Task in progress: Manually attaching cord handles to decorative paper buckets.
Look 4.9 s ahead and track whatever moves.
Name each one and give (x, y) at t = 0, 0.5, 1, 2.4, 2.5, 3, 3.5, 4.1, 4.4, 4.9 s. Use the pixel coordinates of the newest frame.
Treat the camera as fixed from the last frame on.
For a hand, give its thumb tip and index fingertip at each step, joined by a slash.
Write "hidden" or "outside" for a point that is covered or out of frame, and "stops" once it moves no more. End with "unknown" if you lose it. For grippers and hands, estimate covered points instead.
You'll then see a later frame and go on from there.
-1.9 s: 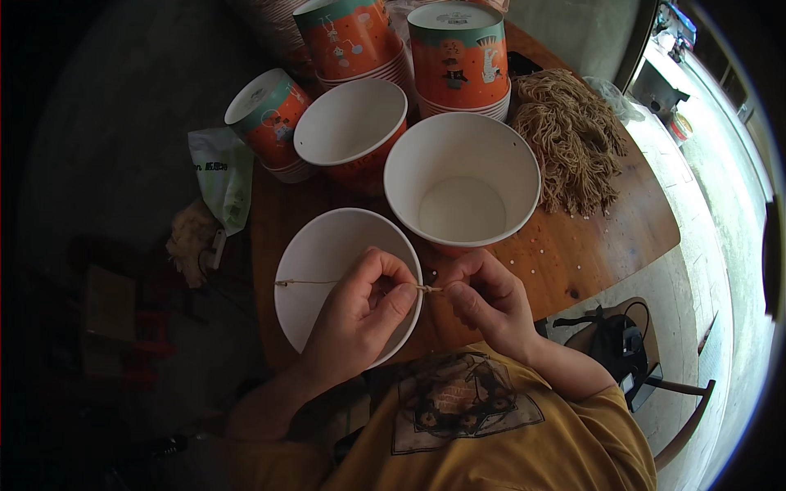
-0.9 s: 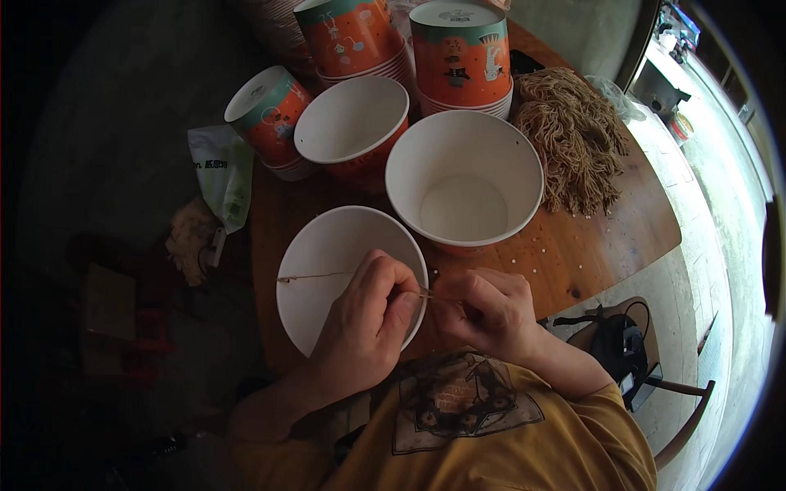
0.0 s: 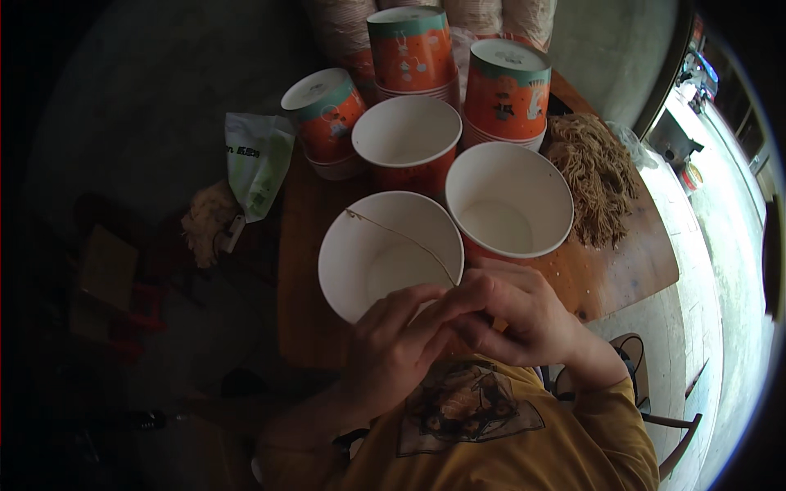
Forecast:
orange paper bucket: (391, 255) (357, 276) (273, 79) (325, 103) stops
orange paper bucket: (508, 203) (508, 203) (508, 203) (508, 203) (508, 203) (505, 213) (512, 208) (480, 202) (480, 213) (476, 216)
tan cord: (411, 242) (371, 192) hidden hidden hidden hidden hidden hidden hidden hidden
left hand: (446, 330)/(454, 292) (339, 285)/(346, 255) (235, 72)/(255, 63) (446, 229)/(467, 203) (484, 263)/(505, 241) (472, 300)/(489, 271) (509, 277)/(506, 236) (501, 277)/(492, 264) (502, 287)/(493, 275) (528, 286)/(516, 255)
right hand: (459, 319)/(450, 312) (432, 183)/(412, 185) (297, 53)/(301, 21) (586, 211)/(585, 205) (576, 199)/(577, 193) (562, 181)/(560, 167) (578, 190)/(580, 183) (588, 180)/(587, 168) (570, 201)/(566, 190) (547, 224)/(546, 211)

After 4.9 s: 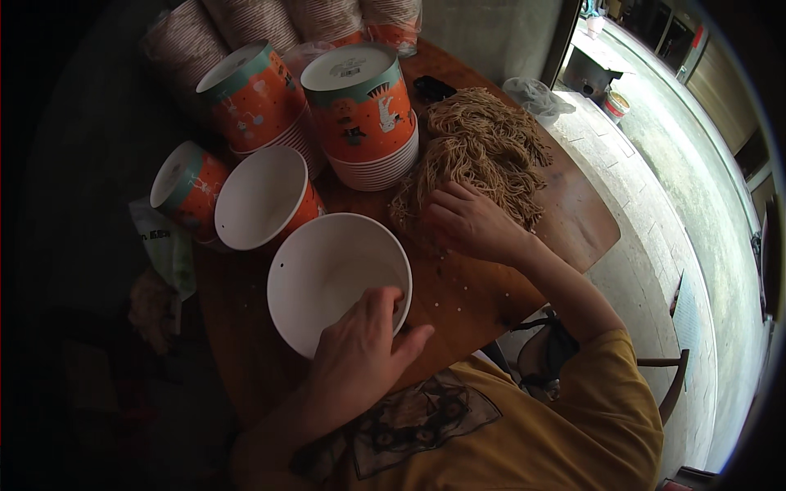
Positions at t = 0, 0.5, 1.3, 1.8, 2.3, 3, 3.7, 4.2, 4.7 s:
orange paper bucket: (338, 282) (325, 293) (323, 292) (330, 281) (326, 278) (296, 297) (322, 289) stops
tan cord: hidden (406, 249) (378, 264) (403, 273) (412, 272) (410, 271) (333, 312) (359, 292) (379, 289)
left hand: (420, 330)/(397, 303) (326, 327)/(317, 282) (294, 359)/(281, 279) (326, 355)/(317, 263) (337, 328)/(352, 291) (335, 328)/(334, 323) (341, 314)/(354, 304) (355, 295)/(368, 292) (368, 287)/(376, 285)
right hand: (443, 235)/(437, 224) (426, 251)/(426, 240) (327, 340)/(326, 332) (349, 334)/(352, 322) (367, 325)/(371, 315) (376, 331)/(373, 313) (401, 345)/(400, 331) (352, 312)/(357, 292) (409, 325)/(411, 310)

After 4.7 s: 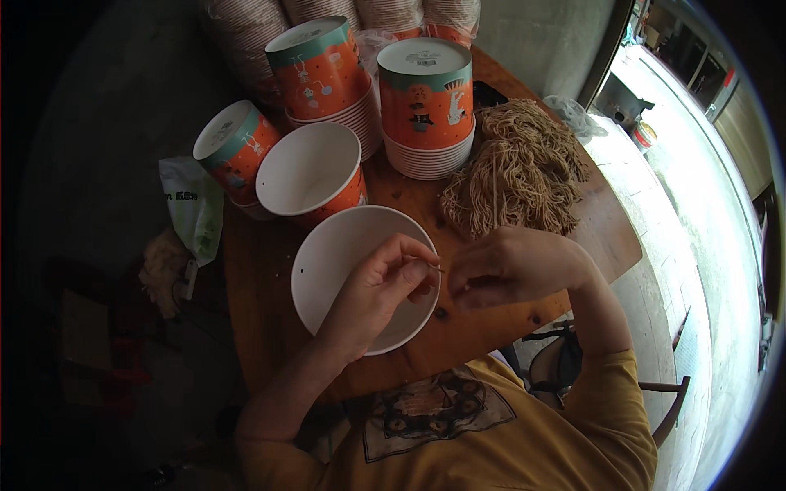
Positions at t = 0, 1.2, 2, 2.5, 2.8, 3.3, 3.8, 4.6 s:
tan cord: (437, 268) (451, 256) (453, 259) (454, 271) (455, 281) (450, 277) (450, 281) (458, 276)
left hand: (427, 264)/(434, 264) (442, 263)/(449, 263) (442, 273)/(447, 265) (449, 282)/(444, 262) (446, 284)/(443, 261) (438, 280)/(440, 264) (443, 281)/(438, 271) (447, 272)/(447, 279)
right hand: (462, 305)/(464, 292) (450, 306)/(458, 294) (459, 292)/(461, 268) (465, 277)/(471, 264) (463, 286)/(465, 272) (454, 286)/(461, 276) (455, 291)/(462, 280) (463, 285)/(467, 270)

